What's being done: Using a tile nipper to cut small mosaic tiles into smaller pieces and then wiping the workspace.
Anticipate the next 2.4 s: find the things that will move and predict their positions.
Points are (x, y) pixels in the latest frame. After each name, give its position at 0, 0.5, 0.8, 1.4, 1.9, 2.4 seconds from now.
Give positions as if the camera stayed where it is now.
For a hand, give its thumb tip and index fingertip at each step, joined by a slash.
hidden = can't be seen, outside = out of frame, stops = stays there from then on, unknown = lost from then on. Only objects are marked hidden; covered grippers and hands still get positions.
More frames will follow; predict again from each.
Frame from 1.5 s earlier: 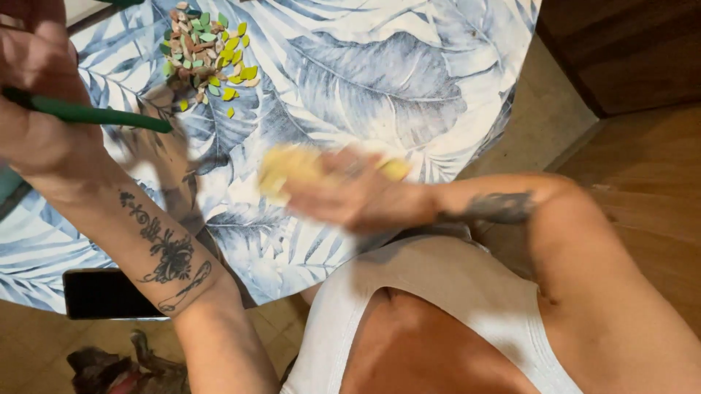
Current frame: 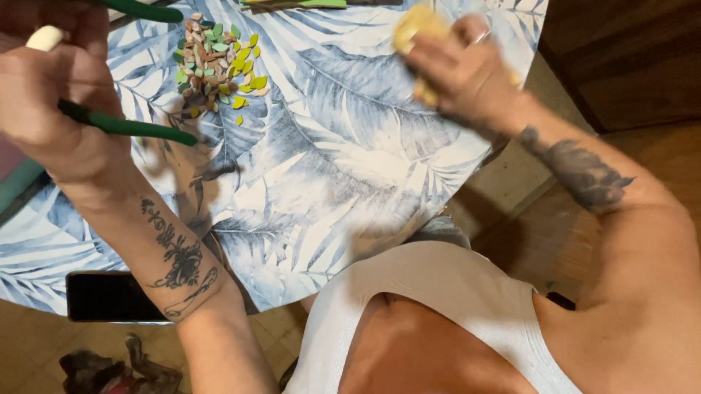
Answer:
green-handled tile nipper: (66, 88) (45, 65) (51, 59) (63, 55) (229, 33) (379, 19)
yellow cloth with red stitching: (438, 50) (393, 44) (443, 33) (478, 23) (488, 14) (488, 14)
left hand: (66, 48)/(57, 22) (75, 50)/(84, 39) (101, 51)/(81, 27) (115, 51)/(104, 47) (278, 33)/(277, 5) (384, 45)/(378, 25)
right hand: (413, 87)/(400, 53) (366, 76)/(364, 47) (437, 20)/outside (443, 19)/outside (397, 66)/(397, 10) (386, 102)/(423, 10)

